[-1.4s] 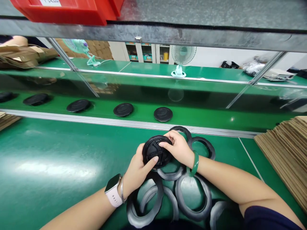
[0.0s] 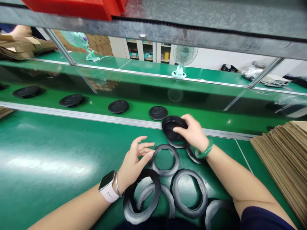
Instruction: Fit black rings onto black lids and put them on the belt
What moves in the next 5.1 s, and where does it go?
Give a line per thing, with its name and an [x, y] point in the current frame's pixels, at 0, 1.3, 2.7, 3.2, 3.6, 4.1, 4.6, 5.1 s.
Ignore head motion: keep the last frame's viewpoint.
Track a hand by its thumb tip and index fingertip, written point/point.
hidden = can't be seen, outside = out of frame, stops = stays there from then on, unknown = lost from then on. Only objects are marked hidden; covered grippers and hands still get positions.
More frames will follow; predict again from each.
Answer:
black lid with fitted ring: [174, 128] [204, 115] [196, 115] stops
black plastic ring: [142, 196] [141, 144] [146, 133] [145, 134] [142, 136] [142, 135] stops
left hand: [151, 150]/[147, 138] [135, 134]/[133, 142] [145, 141]/[141, 136] [147, 142]/[142, 134] [145, 144]/[139, 136] [144, 141]/[140, 134] [145, 140]/[139, 134] [147, 140]/[140, 134]
right hand: [175, 127]/[180, 121] [206, 115]/[207, 112] [226, 111]/[226, 113] unknown

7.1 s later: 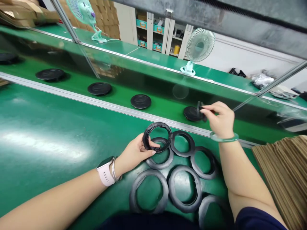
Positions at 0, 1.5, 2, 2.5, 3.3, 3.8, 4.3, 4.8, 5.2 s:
black plastic ring: [157, 137] [166, 140] [167, 141] [167, 141] [167, 141] [172, 138] [166, 146] [162, 143] [162, 144]
black round lid: [201, 111] [168, 141] [168, 142] [168, 142] [169, 141] [172, 138] [166, 147] [163, 143] [162, 144]
left hand: [157, 152]/[150, 142] [158, 155]/[152, 143] [158, 156]/[152, 144] [158, 156]/[152, 142] [158, 156]/[152, 143] [159, 154]/[150, 139] [157, 156]/[153, 138] [151, 144]/[149, 138] [151, 145]/[147, 141]
right hand: [203, 110]/[203, 110] [159, 144]/[160, 145] [158, 144]/[159, 143] [157, 145]/[160, 142] [161, 145]/[156, 136] [169, 131]/[168, 123] [161, 138]/[165, 134] [159, 145]/[162, 135] [158, 147]/[161, 135]

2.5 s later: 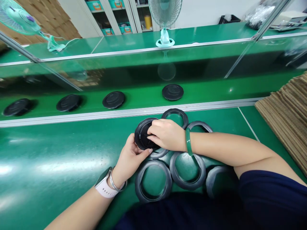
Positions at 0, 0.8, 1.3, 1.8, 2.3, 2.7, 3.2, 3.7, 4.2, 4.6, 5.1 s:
black plastic ring: [148, 134] [147, 134] [141, 132] [142, 142] [138, 140] [137, 141] [139, 141] [189, 78] [192, 92] [200, 88] [199, 84]
black round lid: [148, 135] [147, 134] [141, 133] [142, 142] [138, 140] [137, 141] [139, 141] [189, 78] [192, 92] [200, 88] [199, 84]
black plastic ring: [156, 146] [156, 146] [156, 146] [156, 146] [156, 146] [156, 146] [156, 146] [156, 146] [156, 146] [150, 138] [130, 121]
left hand: [152, 148]/[144, 137] [152, 148]/[143, 138] [150, 147]/[139, 136] [148, 149]/[141, 134] [139, 141]/[138, 135] [139, 141]/[136, 138] [141, 143]/[137, 142] [152, 155]/[154, 148] [156, 157]/[158, 149] [152, 151]/[156, 145] [132, 129]/[133, 125]
right hand: [148, 138]/[150, 135] [151, 137]/[144, 130] [150, 122]/[148, 114] [149, 131]/[151, 125] [148, 138]/[148, 128] [147, 140]/[147, 128] [149, 140]/[149, 129] [190, 84]/[193, 77] [187, 95]/[186, 90] [184, 93]/[185, 91] [176, 115]/[170, 115]

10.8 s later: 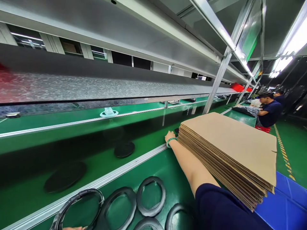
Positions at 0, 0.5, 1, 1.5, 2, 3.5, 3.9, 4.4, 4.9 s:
black plastic ring: hidden hidden hidden [86, 220] [94, 223] stops
black round lid: [177, 131] [175, 131] [160, 139] [141, 147] [84, 220] [94, 216] [96, 216] stops

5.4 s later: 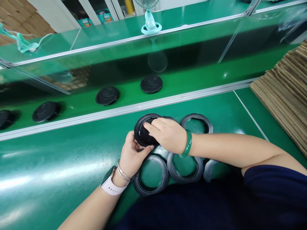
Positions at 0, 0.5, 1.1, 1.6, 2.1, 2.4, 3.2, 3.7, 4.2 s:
black plastic ring: [149, 130] [147, 131] [147, 136] [146, 137] [145, 137] [145, 138] [195, 69] [198, 73] [196, 74]
black round lid: [149, 131] [147, 131] [147, 137] [146, 137] [145, 137] [145, 138] [195, 69] [198, 73] [196, 74]
left hand: [155, 145]/[142, 135] [154, 146]/[141, 136] [146, 142]/[140, 131] [145, 141]/[139, 134] [142, 140]/[136, 135] [142, 140]/[136, 135] [156, 151]/[157, 140] [158, 152]/[165, 145] [158, 151]/[164, 145]
right hand: [150, 132]/[146, 127] [148, 132]/[144, 126] [151, 128]/[151, 124] [150, 129]/[151, 124] [149, 138]/[148, 123] [149, 138]/[150, 124] [191, 79]/[194, 71] [189, 80]/[187, 81] [184, 88]/[182, 88]

